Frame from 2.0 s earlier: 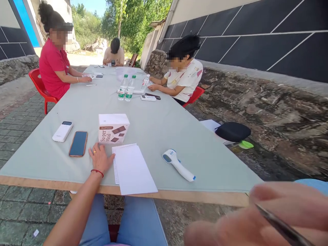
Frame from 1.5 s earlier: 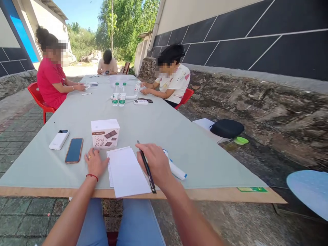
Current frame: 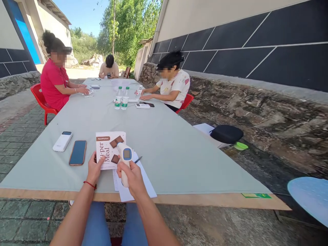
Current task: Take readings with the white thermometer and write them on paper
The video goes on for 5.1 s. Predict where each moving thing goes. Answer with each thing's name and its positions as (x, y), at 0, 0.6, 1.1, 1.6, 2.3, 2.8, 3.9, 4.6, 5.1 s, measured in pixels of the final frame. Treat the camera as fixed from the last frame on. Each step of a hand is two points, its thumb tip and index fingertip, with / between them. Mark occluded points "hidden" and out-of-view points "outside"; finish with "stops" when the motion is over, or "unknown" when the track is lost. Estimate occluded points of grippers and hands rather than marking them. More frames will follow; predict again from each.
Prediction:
white and blue infrared thermometer: (125, 161) (119, 156) (120, 159) (144, 172) (168, 161) (166, 164) (169, 174) stops
Super Meal chocolate box: (110, 150) (109, 150) (110, 150) (110, 149) (105, 131) hidden (108, 134) stops
black pen: (137, 161) (137, 161) (137, 161) (137, 161) (137, 161) (137, 161) (120, 159) (116, 160) (116, 160)
left hand: (105, 155)/(102, 151) (106, 156)/(104, 151) (106, 156)/(102, 151) (105, 156)/(100, 150) (99, 138)/(96, 136) unknown
right hand: (119, 161)/(120, 167) (114, 155)/(115, 161) (114, 160)/(116, 166) (129, 178)/(124, 180) (160, 165)/(159, 165) (165, 168)/(167, 167) (119, 159)/(120, 160) (120, 161)/(120, 162) (120, 161)/(120, 163)

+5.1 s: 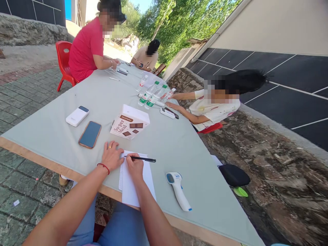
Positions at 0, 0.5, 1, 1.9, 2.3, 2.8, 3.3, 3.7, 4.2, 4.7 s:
white and blue infrared thermometer: (178, 190) (178, 190) (178, 190) (178, 190) (178, 190) (178, 190) (178, 190) (178, 190) (174, 178) (166, 165)
black pen: (140, 159) (141, 159) (142, 158) (143, 159) (143, 159) (145, 159) (145, 159) (148, 168) (168, 172) (168, 172)
left hand: (123, 158)/(123, 154) (123, 158)/(123, 153) (123, 158)/(123, 153) (123, 158)/(123, 153) (123, 158)/(123, 153) (122, 158)/(123, 153) (122, 158)/(123, 153) (115, 142)/(113, 134) (117, 129)/(112, 117) (123, 131)/(117, 121)
right hand: (128, 156)/(127, 157) (129, 156)/(128, 157) (129, 156)/(128, 157) (130, 156)/(129, 157) (130, 156)/(129, 157) (130, 156)/(130, 157) (130, 156)/(130, 157) (141, 158)/(136, 152) (165, 177)/(169, 177) (154, 161)/(150, 160)

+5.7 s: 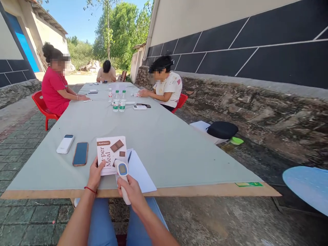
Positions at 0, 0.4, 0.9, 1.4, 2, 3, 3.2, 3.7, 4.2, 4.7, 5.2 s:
white and blue infrared thermometer: (122, 177) (122, 176) (122, 176) (123, 177) (145, 164) (158, 155) (165, 165) stops
Super Meal chocolate box: (111, 154) (112, 151) (112, 152) (112, 152) (110, 152) (111, 135) (111, 133) (111, 136) stops
black pen: (129, 157) (129, 157) (129, 157) (129, 157) (129, 157) (129, 157) (129, 157) (126, 159) (124, 151) (123, 159) (122, 160)
right hand: (117, 177)/(120, 183) (115, 176)/(117, 181) (115, 177)/(116, 180) (115, 178)/(116, 182) (131, 173)/(124, 171) (155, 161)/(154, 157) (138, 159)/(133, 157) (135, 159)/(135, 161) (123, 156)/(124, 157) (122, 160)/(121, 161) (121, 161)/(121, 163)

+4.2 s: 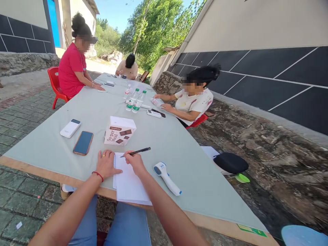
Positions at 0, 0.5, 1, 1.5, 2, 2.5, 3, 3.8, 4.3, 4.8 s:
white and blue infrared thermometer: (167, 178) (167, 178) (167, 178) (167, 178) (167, 178) (167, 178) (167, 178) (167, 178) (167, 178) (162, 169)
black pen: (136, 152) (129, 159) (124, 158) (126, 158) (126, 159) (127, 159) (126, 159) (131, 164) (153, 160) (153, 160)
left hand: (122, 172)/(116, 156) (117, 164)/(116, 158) (117, 164)/(117, 158) (117, 164)/(116, 158) (117, 164)/(116, 158) (117, 165)/(116, 158) (117, 165)/(116, 157) (117, 164)/(116, 157) (109, 146)/(103, 135) unknown
right hand: (126, 156)/(126, 157) (123, 159)/(122, 160) (122, 160)/(121, 161) (122, 160)/(121, 161) (123, 160)/(121, 161) (124, 159)/(123, 161) (123, 159)/(123, 161) (132, 158)/(129, 157) (146, 165)/(149, 158) (160, 174)/(159, 171)

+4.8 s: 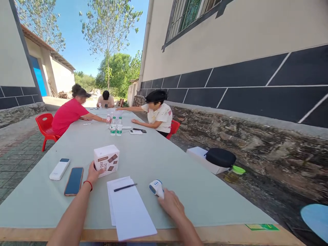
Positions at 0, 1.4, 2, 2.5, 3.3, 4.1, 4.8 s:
white and blue infrared thermometer: (159, 191) (116, 175) (117, 177) (122, 195) (135, 188) (165, 190) (176, 203)
Super Meal chocolate box: hidden (104, 171) (105, 171) (105, 170) (106, 169) (106, 166) (106, 163)
black pen: (126, 187) (126, 187) (126, 187) (126, 187) hidden hidden (117, 178)
right hand: (162, 198)/(161, 195) (111, 176)/(113, 180) (112, 178)/(113, 183) (116, 198)/(119, 205) (127, 198)/(122, 198) (166, 197)/(168, 193) (157, 177)/(144, 181)

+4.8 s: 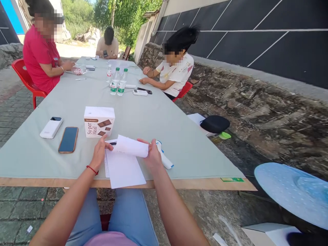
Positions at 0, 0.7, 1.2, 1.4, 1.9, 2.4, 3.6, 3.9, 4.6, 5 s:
black pen: (113, 143) (137, 143) (123, 146) stops
left hand: (104, 139)/(111, 139) (120, 175)/(117, 162) stops
right hand: (153, 137)/(138, 140) (124, 142)/(124, 142) (113, 149)/(112, 149) stops

